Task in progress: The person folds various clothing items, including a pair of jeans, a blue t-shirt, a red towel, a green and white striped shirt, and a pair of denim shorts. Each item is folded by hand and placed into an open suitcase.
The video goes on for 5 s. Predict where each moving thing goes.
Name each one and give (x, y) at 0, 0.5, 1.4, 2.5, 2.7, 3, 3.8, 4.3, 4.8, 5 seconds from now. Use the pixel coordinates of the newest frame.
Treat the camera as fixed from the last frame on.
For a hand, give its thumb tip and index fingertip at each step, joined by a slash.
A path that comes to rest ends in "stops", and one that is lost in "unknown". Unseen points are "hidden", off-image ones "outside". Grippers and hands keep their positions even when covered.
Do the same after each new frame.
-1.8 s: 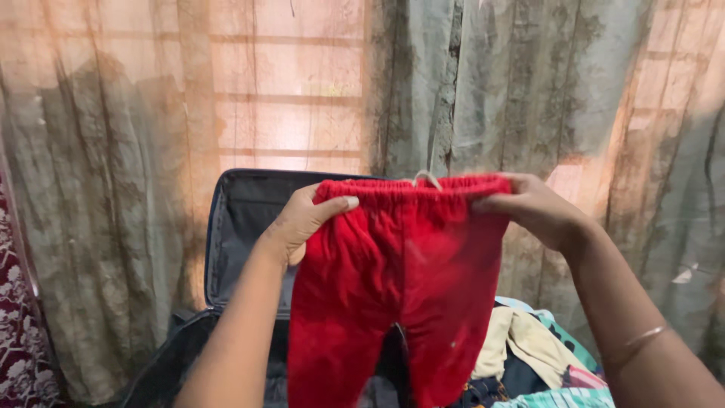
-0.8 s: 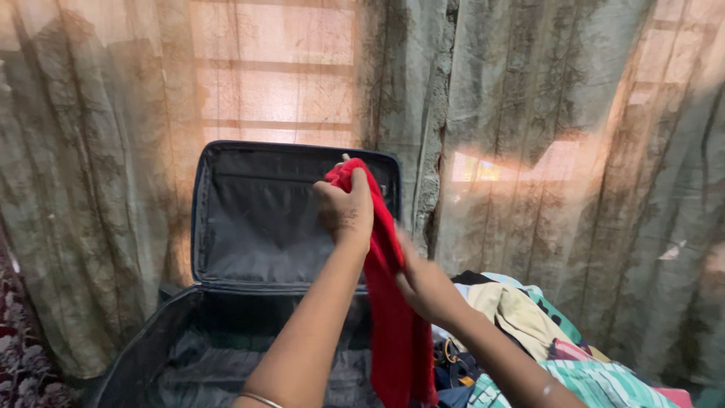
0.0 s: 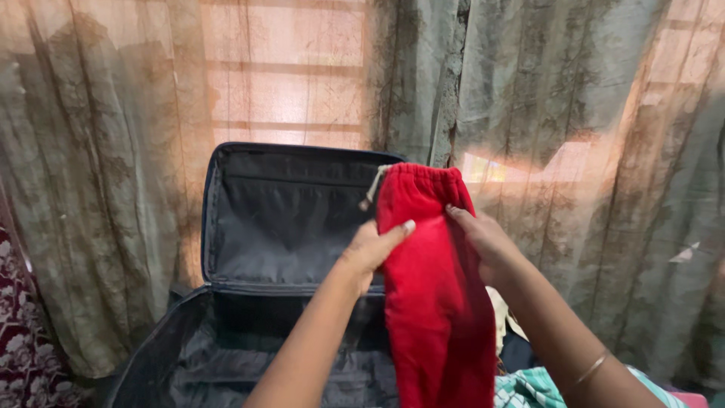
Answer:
red fleece pants: (436, 283) (424, 278) (423, 289) (435, 252) (428, 250) (420, 250) (380, 262) (316, 245) (293, 271) (278, 277)
left hand: (412, 223)/(404, 222) (412, 228)/(418, 199) (409, 231)/(413, 232) (374, 224)/(429, 233) (368, 215)/(418, 217) (382, 216)/(404, 217) (377, 237)/(374, 251) (329, 230)/(346, 234) (297, 241)/(294, 265) (281, 246)/(277, 264)
right hand: (451, 207)/(444, 209) (437, 252)/(437, 196) (453, 223)/(448, 215) (443, 220)/(432, 229) (437, 223)/(418, 234) (436, 224)/(433, 236) (405, 222)/(409, 205) (384, 210)/(355, 222) (350, 238)/(346, 256) (332, 251)/(328, 262)

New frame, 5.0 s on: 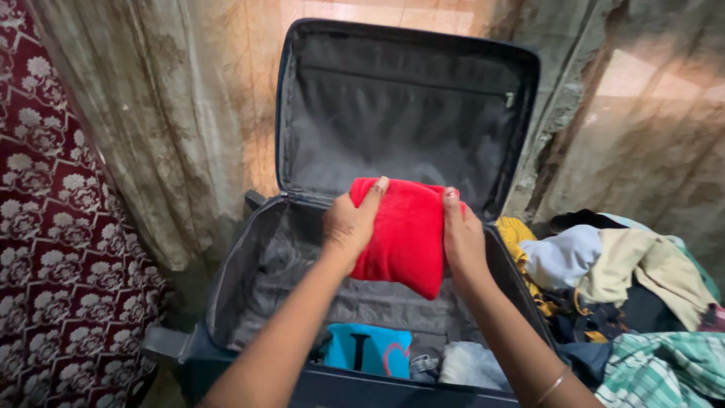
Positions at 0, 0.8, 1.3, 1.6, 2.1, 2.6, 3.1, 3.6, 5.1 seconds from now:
red fleece pants: (403, 235) (277, 329) (279, 346) (284, 339) (293, 338) stops
green and white striped shirt: (663, 368) (663, 368) (663, 368) (663, 368) (663, 368) (663, 368) (663, 368) (627, 354) (679, 294)
left hand: (382, 182)/(369, 201) (276, 292)/(266, 294) (266, 319)/(271, 316) (286, 298)/(283, 295) (366, 198)/(367, 207) (535, 199)/(529, 208) (617, 319)/(600, 317) (639, 299)/(629, 299) (684, 255)/(679, 187)
right hand: (450, 193)/(436, 204) (305, 307)/(298, 298) (293, 330)/(290, 302) (306, 322)/(307, 306) (403, 205)/(392, 210) (603, 197)/(585, 201) (650, 303)/(637, 301) (683, 294)/(680, 292) outside

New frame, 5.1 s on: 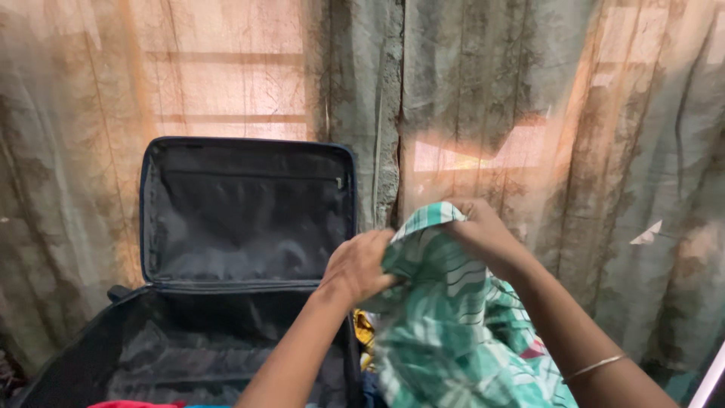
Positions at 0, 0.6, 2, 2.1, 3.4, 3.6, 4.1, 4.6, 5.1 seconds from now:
green and white striped shirt: (453, 312) (432, 299) (397, 308) (414, 267) (412, 302) (402, 322) (386, 299) (389, 312) (442, 314)
left hand: (402, 275)/(392, 232) (346, 249)/(377, 259) (330, 205)/(344, 210) (319, 163)/(338, 168) (309, 217)/(316, 215) (320, 223)/(323, 223) (314, 219)/(313, 217) (289, 241)/(291, 253) (415, 258)/(405, 237)
right hand: (437, 220)/(427, 224) (459, 176)/(457, 190) (412, 278)/(402, 246) (474, 245)/(480, 230) (449, 293)/(455, 266) (409, 289)/(410, 271) (375, 314)/(395, 300) (430, 242)/(425, 242) (414, 222)/(423, 225)

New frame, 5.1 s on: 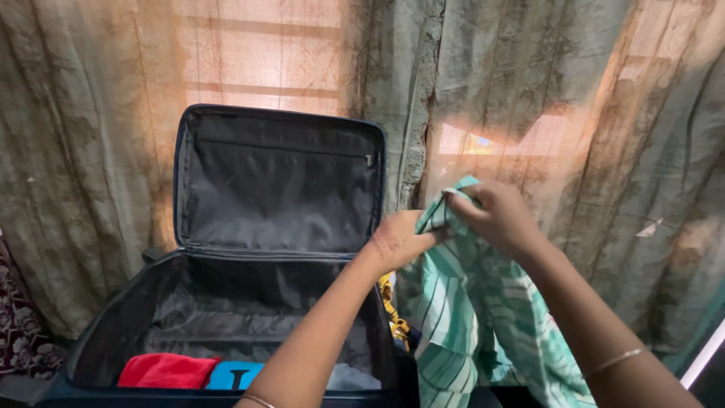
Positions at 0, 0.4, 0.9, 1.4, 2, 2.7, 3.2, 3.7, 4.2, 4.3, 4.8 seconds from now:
green and white striped shirt: (481, 289) (404, 315) (422, 302) (434, 298) (388, 307) (378, 236) (357, 277) (361, 269) (375, 252) (375, 249) (399, 258)
left hand: (450, 236)/(437, 215) (404, 201)/(388, 203) (385, 251)/(379, 227) (414, 233)/(419, 247) (378, 207)/(380, 208) (336, 158)/(334, 165) (336, 190)/(325, 201) (328, 182)/(319, 196) (312, 160)/(305, 171) (310, 154)/(301, 166) (298, 144)/(287, 163)
right hand: (451, 201)/(458, 203) (431, 313)/(432, 282) (520, 179)/(532, 144) (501, 176)/(494, 159) (419, 283)/(420, 278) (558, 230)/(552, 205) (464, 332)/(458, 312) (458, 321)/(445, 306) (466, 303)/(478, 286) (467, 305)/(472, 293) (550, 259)/(540, 243)

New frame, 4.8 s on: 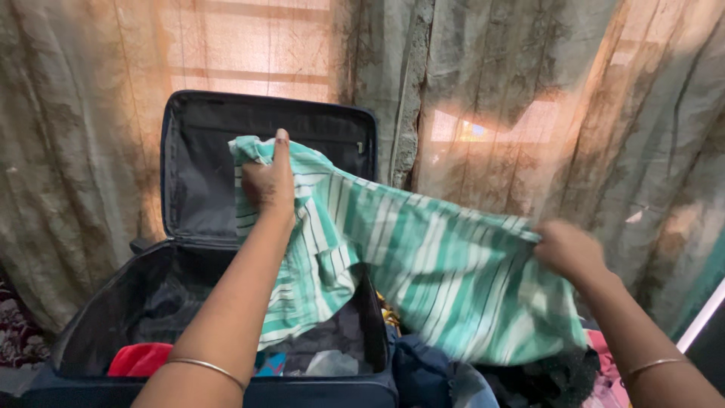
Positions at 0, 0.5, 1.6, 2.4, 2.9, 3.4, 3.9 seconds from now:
green and white striped shirt: (391, 249) (397, 281) (420, 308) (416, 284) (391, 251) (366, 308) (373, 283)
left hand: (284, 132)/(273, 153) (366, 210)/(372, 215) (409, 221)/(412, 237) (361, 290)/(377, 282) (340, 209)/(333, 176) (288, 201)/(285, 202) (293, 185)/(295, 180)
right hand: (542, 248)/(532, 232) (521, 297)/(513, 295) (452, 283)/(449, 275) (433, 210)/(434, 187) (432, 241)/(443, 222) (387, 259)/(381, 238) (428, 281)/(432, 288)

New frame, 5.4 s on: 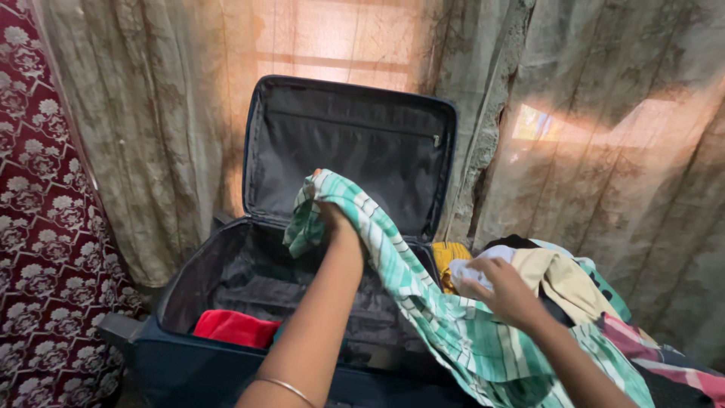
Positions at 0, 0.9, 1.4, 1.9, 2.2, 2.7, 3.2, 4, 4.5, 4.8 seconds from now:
green and white striped shirt: (436, 306) (564, 279) (545, 237) (539, 245) (566, 251) (525, 242) (450, 220) (385, 226) (376, 231) (368, 227)
left hand: (343, 186)/(336, 188) (462, 204)/(485, 249) (483, 115)/(485, 109) (473, 116)/(464, 112) (483, 108)/(476, 104) (454, 139)/(435, 113) (347, 117)/(360, 126) (357, 115)/(360, 111) (345, 117)/(354, 137) (335, 130)/(332, 146)
right hand: (465, 282)/(467, 265) (618, 211)/(606, 208) (652, 135)/(644, 114) (650, 149)/(664, 137) outside/(711, 126) (608, 166)/(644, 110) (527, 86)/(515, 91) (397, 118)/(387, 129) (397, 132)/(383, 121) (385, 148)/(389, 143)

